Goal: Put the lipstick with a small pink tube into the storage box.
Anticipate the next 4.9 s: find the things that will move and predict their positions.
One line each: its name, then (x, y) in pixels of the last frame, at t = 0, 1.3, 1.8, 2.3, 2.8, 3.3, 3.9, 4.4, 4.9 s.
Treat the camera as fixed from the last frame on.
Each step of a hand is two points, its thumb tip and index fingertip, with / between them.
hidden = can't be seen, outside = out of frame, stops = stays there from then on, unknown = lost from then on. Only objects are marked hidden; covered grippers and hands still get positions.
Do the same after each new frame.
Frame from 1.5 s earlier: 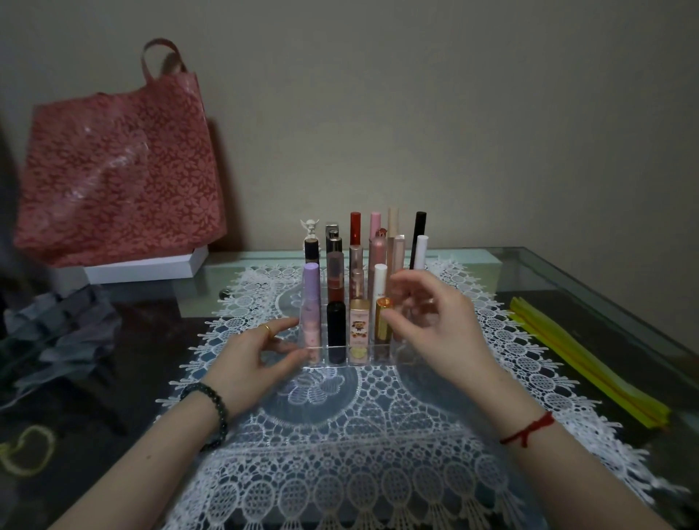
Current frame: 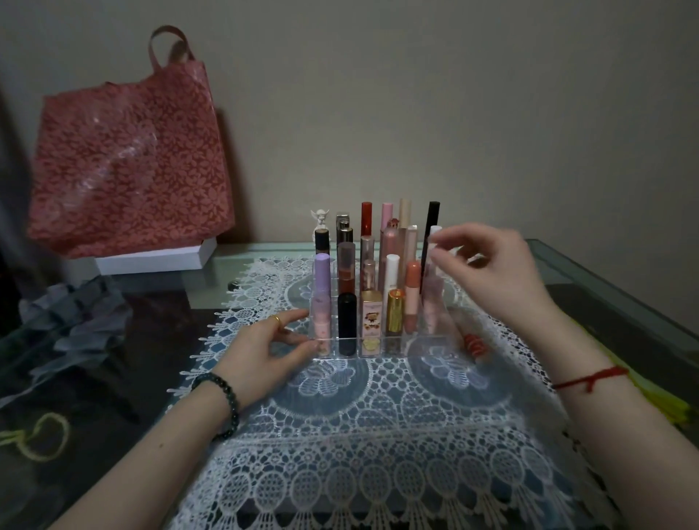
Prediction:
white lipstick tube with red stripes: (469, 337) (476, 312) (479, 260) (458, 261) (442, 259) (430, 290) (419, 313) (417, 320) (417, 320)
left hand: (319, 343)/(312, 306) (320, 343)/(312, 304) (323, 343)/(314, 302) (295, 300)/(294, 297) (427, 254)/(416, 233) (443, 272)/(441, 251) (434, 289)/(429, 270) (430, 298)/(427, 274) (350, 253)/(341, 218)
right hand: (429, 250)/(424, 238) (468, 315)/(468, 292) (475, 265)/(492, 238) (469, 272)/(481, 253) (454, 284)/(464, 267) (422, 299)/(424, 282) (413, 311)/(418, 297) (411, 317)/(421, 293) (463, 281)/(467, 258)

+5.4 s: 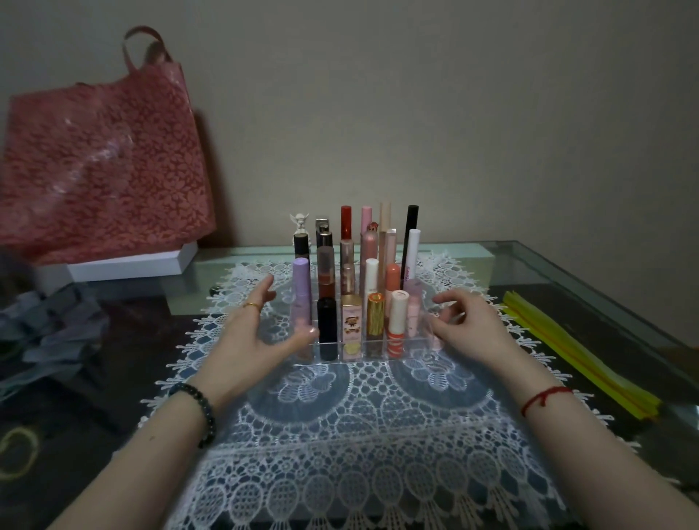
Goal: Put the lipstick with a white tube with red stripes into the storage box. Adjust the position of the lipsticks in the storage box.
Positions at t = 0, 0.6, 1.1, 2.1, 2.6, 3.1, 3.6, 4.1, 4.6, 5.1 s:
white lipstick tube with red stripes: (398, 323) (398, 323) (398, 323) (398, 323) (398, 323) (398, 323) (398, 323) (395, 323) (383, 323) (383, 323)
small pink lipstick tube: (433, 335) (435, 325) (445, 272) (420, 321) stops
left hand: (319, 335)/(279, 268) (328, 353)/(298, 284) stops
right hand: (424, 319)/(428, 301) (431, 334)/(435, 304) (439, 279)/(437, 250) (414, 312)/(416, 293) (418, 294)/(423, 282) (402, 278)/(401, 280) (401, 262)/(401, 266) (388, 299)/(385, 296) (338, 305)/(337, 294) (335, 297)/(334, 289)

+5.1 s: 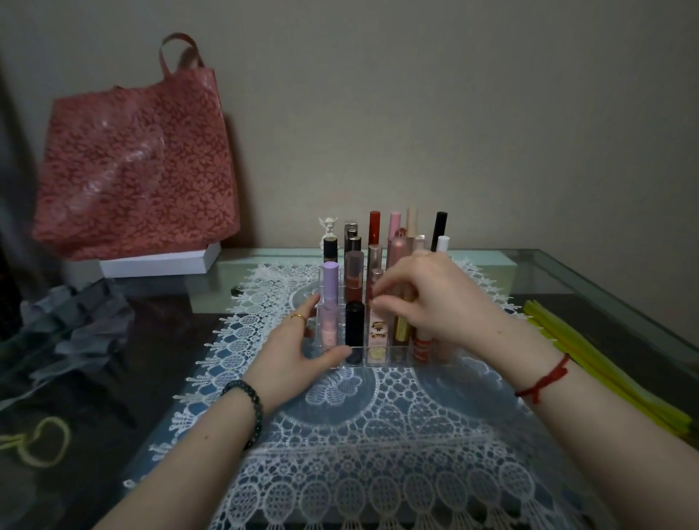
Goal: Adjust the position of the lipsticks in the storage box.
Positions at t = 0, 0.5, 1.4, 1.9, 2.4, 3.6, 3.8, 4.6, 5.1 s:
right hand: (365, 301)/(363, 293) (343, 306)/(336, 300) (408, 209)/(401, 204) (408, 212)/(402, 206) (407, 209)/(401, 206) (383, 213)/(379, 209) (386, 205)/(381, 201) (393, 238)/(390, 239) (387, 240)/(394, 242)

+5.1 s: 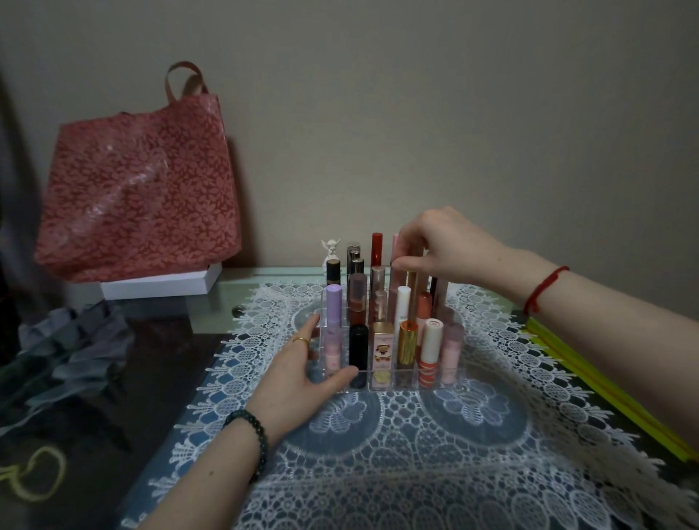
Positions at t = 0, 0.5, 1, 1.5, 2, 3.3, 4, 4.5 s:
right hand: (390, 262)/(397, 265) (392, 263)/(388, 260) (389, 266)/(392, 260) (393, 264)/(393, 259) (416, 251)/(416, 247) (420, 330)/(417, 324) (428, 297)/(416, 296) (414, 295)/(421, 299)

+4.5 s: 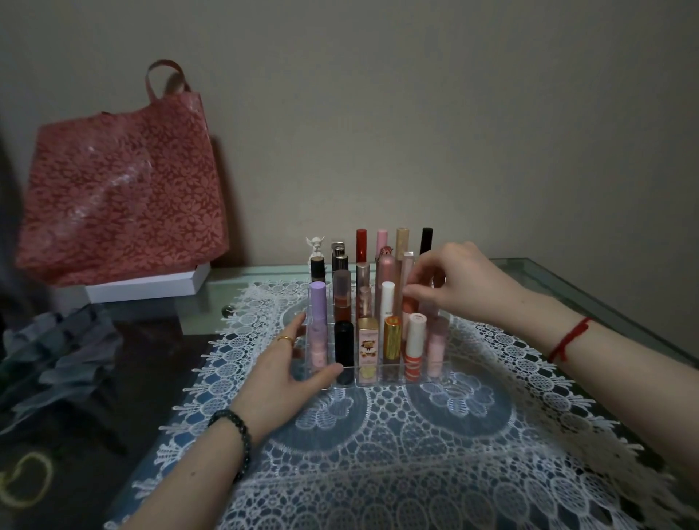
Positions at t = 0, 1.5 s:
right hand: (398, 290)/(405, 293) (406, 323)/(402, 318)

